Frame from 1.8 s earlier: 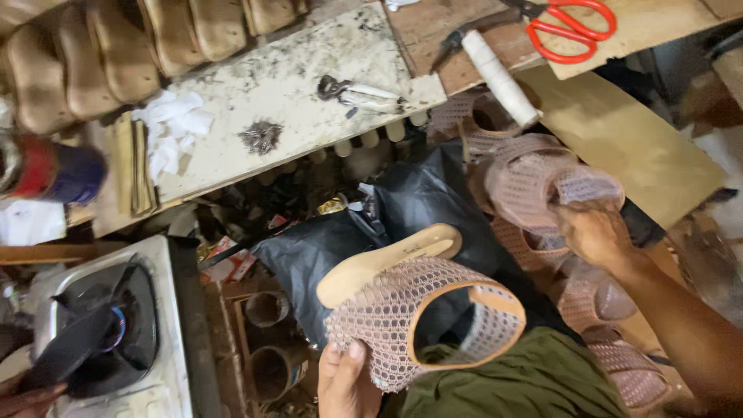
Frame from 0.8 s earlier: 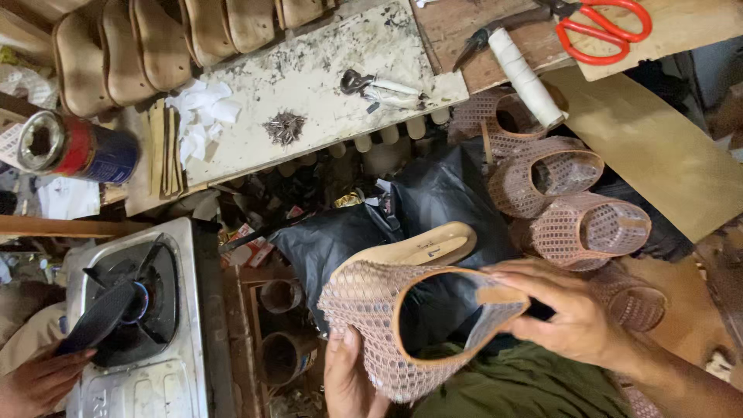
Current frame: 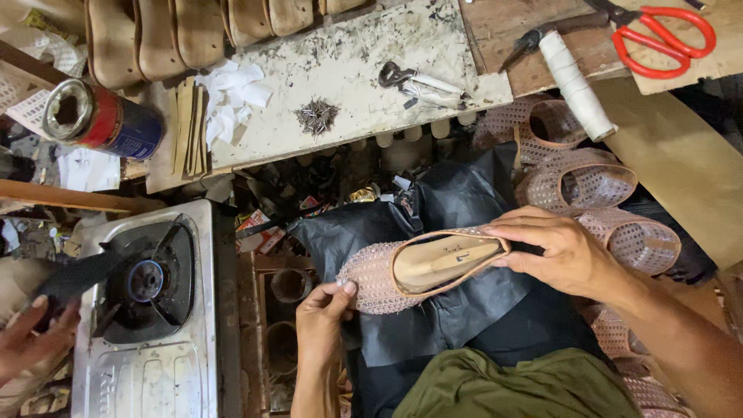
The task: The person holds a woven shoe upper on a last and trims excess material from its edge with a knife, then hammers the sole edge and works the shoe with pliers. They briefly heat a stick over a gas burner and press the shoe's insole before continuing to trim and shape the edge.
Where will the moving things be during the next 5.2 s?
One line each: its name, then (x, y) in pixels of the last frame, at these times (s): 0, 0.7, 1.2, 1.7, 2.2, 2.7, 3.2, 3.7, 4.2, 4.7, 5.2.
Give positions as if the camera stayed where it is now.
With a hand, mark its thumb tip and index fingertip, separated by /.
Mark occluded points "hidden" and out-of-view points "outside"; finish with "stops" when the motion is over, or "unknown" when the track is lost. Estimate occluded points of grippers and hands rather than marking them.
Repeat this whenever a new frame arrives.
pink woven shoe upper: (401, 274) (408, 278) (433, 287) (439, 305) (450, 305) (432, 293) (447, 298) (435, 354) (370, 303) (395, 325) (406, 297)
wooden shoe last: (441, 261) (444, 281) (465, 314) (471, 337) (484, 338) (464, 280) (452, 268) (419, 365) (367, 297) (394, 320) (390, 312)
white-handled lasting pliers: (420, 85) (420, 85) (420, 85) (420, 85) (420, 85) (420, 85) (420, 85) (420, 85) (420, 85) (420, 85) (403, 82)
left hand: (352, 282)/(351, 285) (339, 309)/(341, 311) (345, 334)/(348, 334) (346, 336)/(348, 338) (355, 342)/(359, 337) (364, 325)/(364, 330) (406, 341)/(406, 342) (400, 324)/(401, 282) (299, 266)/(308, 253) (349, 275)/(356, 263) (377, 270)/(380, 250)
right hand: (503, 264)/(489, 230) (510, 278)/(496, 246) (544, 308)/(526, 261) (566, 363)/(537, 318) (586, 343)/(564, 317) (555, 254)/(548, 221) (442, 325)/(427, 297) (428, 330)/(414, 279) (450, 324)/(438, 298) (469, 309)/(473, 276) (383, 105)/(392, 79)

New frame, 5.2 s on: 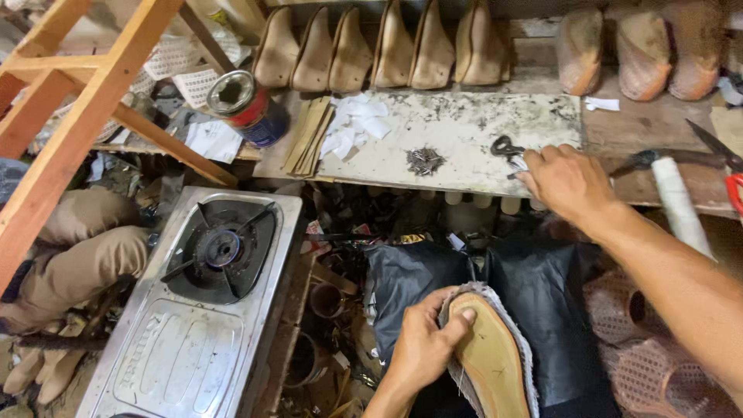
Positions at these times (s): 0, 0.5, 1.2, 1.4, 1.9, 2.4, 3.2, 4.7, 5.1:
pink woven shoe upper: (488, 348) (489, 359) (525, 392) (524, 394) (523, 405) (526, 413) (479, 365) (518, 385) (514, 378)
wooden shoe last: (488, 354) (489, 362) (525, 395) (525, 400) (523, 413) outside (485, 356) (522, 352) (520, 352)
white-handled lasting pliers: (517, 157) (563, 300) (555, 349) (550, 355) (549, 382) (541, 378) outside stops
left hand: (469, 313)/(469, 296) (477, 319)/(478, 295) (517, 359)/(519, 314) (517, 359)/(523, 319) (514, 345)/(514, 341) (503, 382)/(517, 333) (432, 337)/(421, 294) (479, 339)/(500, 334) (486, 340)/(505, 335)
right hand: (510, 173)/(524, 153) (560, 330)/(552, 305) (556, 376)/(563, 381) (547, 385)/(563, 378) (552, 414)/(565, 408) (539, 403)/(557, 410) (598, 410)/outside outside outside

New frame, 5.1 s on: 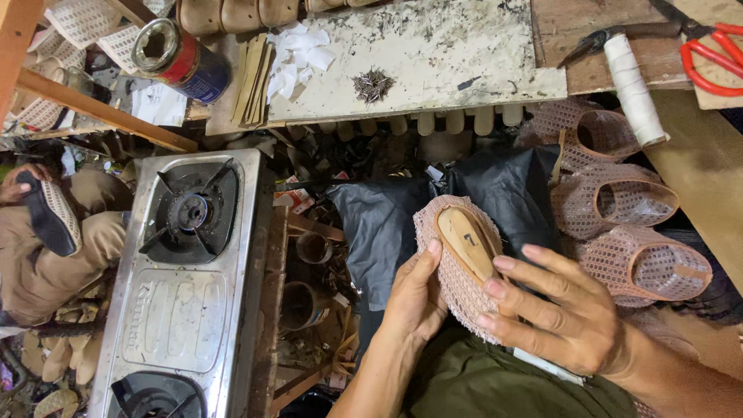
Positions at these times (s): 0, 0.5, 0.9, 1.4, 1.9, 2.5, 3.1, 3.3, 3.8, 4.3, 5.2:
pink woven shoe upper: (462, 273) (458, 264) (488, 306) (483, 317) (486, 328) (446, 241) (444, 217) (437, 216) (428, 213) (447, 217) (443, 214)
wooden shoe last: (467, 250) (447, 275) (490, 339) (487, 355) (492, 368) (476, 270) (461, 220) (448, 223) (439, 221) (452, 229) (448, 226)
white-handled lasting pliers: (543, 365) (543, 365) (543, 365) (543, 365) (543, 365) (522, 344) (527, 247) (514, 229) (507, 213) (519, 222) (513, 230)
left hand: (432, 243)/(454, 238) (415, 259)/(435, 240) (462, 333)/(466, 279) (438, 310)/(432, 310) (435, 317)/(494, 307) (415, 246)/(432, 221) (484, 244)/(474, 210) (487, 244)/(473, 221) (475, 236)/(466, 212) (486, 241)/(482, 226) (483, 247)/(474, 223)
right hand: (497, 330)/(486, 319) (499, 352)/(509, 289) (541, 318)/(535, 306) (543, 322)/(540, 321) (527, 321)/(511, 304) (516, 350)/(524, 315) (533, 268)/(529, 251) (516, 243)/(511, 237) (500, 225)/(511, 226) (533, 249)/(541, 237) (504, 242)/(525, 253)

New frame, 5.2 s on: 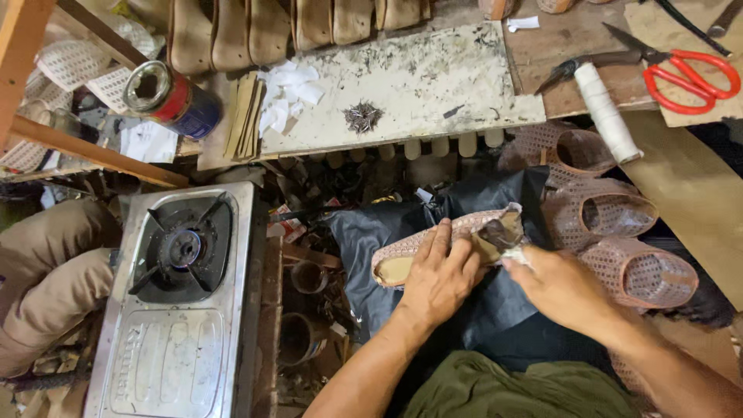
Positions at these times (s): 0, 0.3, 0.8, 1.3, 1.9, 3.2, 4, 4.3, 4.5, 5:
pink woven shoe upper: (441, 238) (442, 240) (488, 207) (451, 226) (456, 251) (448, 233) (439, 218) (441, 224) (438, 223) (428, 225)
wooden shoe last: (447, 250) (446, 251) (488, 211) (453, 240) (438, 242) (429, 224) (423, 212) (425, 216) (433, 224) (431, 236)
white-handled lasting pliers: (511, 250) (506, 255) (564, 263) (460, 315) (467, 323) (461, 289) (452, 272) (458, 275) (452, 275) (462, 270)
left hand: (483, 269)/(473, 246) (482, 266)/(475, 249) (499, 223)/(477, 191) (412, 287)/(399, 261) (425, 311)/(418, 292) (417, 289)/(410, 254) (412, 253)/(405, 241) (416, 259)/(407, 249) (407, 260)/(401, 243) (396, 280)/(386, 244)
right hand: (503, 263)/(524, 272) (501, 268)/(519, 274) (552, 270)/(535, 270) (461, 325)/(452, 316) (477, 337)/(460, 299) (475, 303)/(459, 272) (468, 291)/(461, 267) (461, 290)/(458, 267) (435, 269)/(437, 258) (459, 279)/(467, 274)

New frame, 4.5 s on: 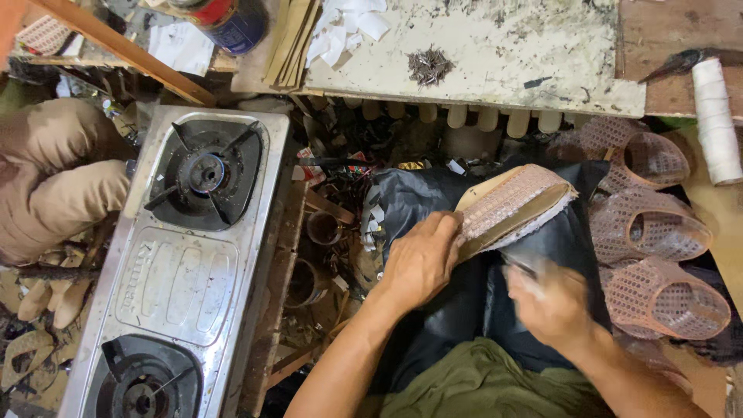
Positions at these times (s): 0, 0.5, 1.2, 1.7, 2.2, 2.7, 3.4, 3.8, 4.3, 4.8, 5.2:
pink woven shoe upper: (505, 209) (495, 209) (465, 261) (450, 270) (443, 277) (421, 270) (177, 202) (256, 246) (495, 295) (577, 302) (548, 310)
wooden shoe last: (499, 209) (496, 221) (481, 257) (443, 255) (452, 267) (433, 259) (185, 196) (256, 218) (498, 295) (593, 300) (568, 308)
white-handled lasting pliers: (525, 274) (513, 262) (563, 331) (613, 331) (525, 369) (506, 319) (230, 203) (300, 184) (606, 300) (625, 267) (596, 269)
left hand: (458, 241)/(457, 222) (443, 260)/(439, 219) (430, 254)/(446, 228) (395, 231)/(426, 220) (405, 251)/(427, 236) (403, 254)/(409, 238) (376, 272)/(386, 257) (246, 310)/(265, 254) (507, 277)/(487, 224) (598, 296)/(595, 236) (585, 290)/(577, 231)
right hand: (498, 260)/(502, 249) (504, 271)/(512, 267) (532, 317)/(550, 294) (569, 317)/(576, 305) (507, 340)/(526, 312) (486, 318)/(494, 283) (249, 207)/(210, 183) (289, 218)/(288, 189) (585, 316)/(579, 307) (668, 306)/(625, 264) (621, 308)/(595, 249)

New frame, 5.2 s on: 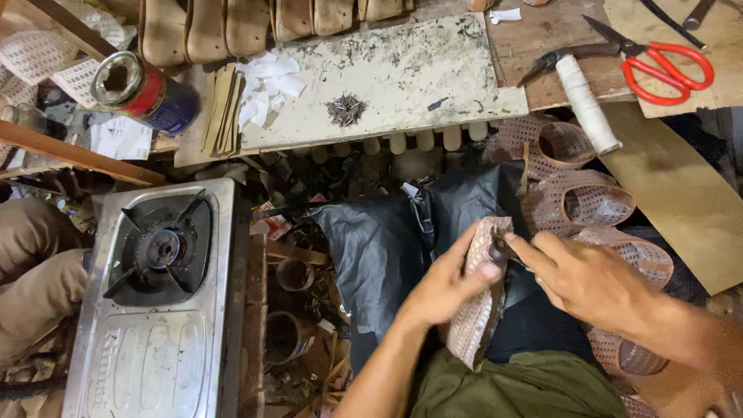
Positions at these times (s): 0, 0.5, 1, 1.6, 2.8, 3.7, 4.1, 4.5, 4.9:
pink woven shoe upper: (478, 296) (485, 295) (472, 302) (474, 302) (492, 297) (495, 303) (499, 303) (501, 303) (507, 311)
wooden shoe last: (495, 290) (497, 290) (490, 294) (492, 290) (504, 293) (505, 302) (509, 302) (513, 304) (518, 301)
white-handled lasting pliers: (511, 250) (532, 260) (512, 268) (511, 264) (534, 266) (538, 282) (535, 282) (549, 296) (553, 282)
left hand: (499, 270)/(487, 221) (503, 260)/(481, 217) (483, 248)/(479, 214) (484, 245)/(482, 215) (501, 245)/(492, 215) (501, 256)/(494, 218) (502, 261)/(498, 220) (503, 267)/(500, 224) (507, 283)/(504, 229)
right hand: (540, 278)/(504, 233) (541, 280)/(519, 241) (518, 288)/(508, 239) (517, 284)/(515, 239) (534, 286)/(526, 257) (532, 297)/(523, 284) (530, 299)/(519, 278) (544, 309)/(538, 309) (561, 303)/(533, 277)

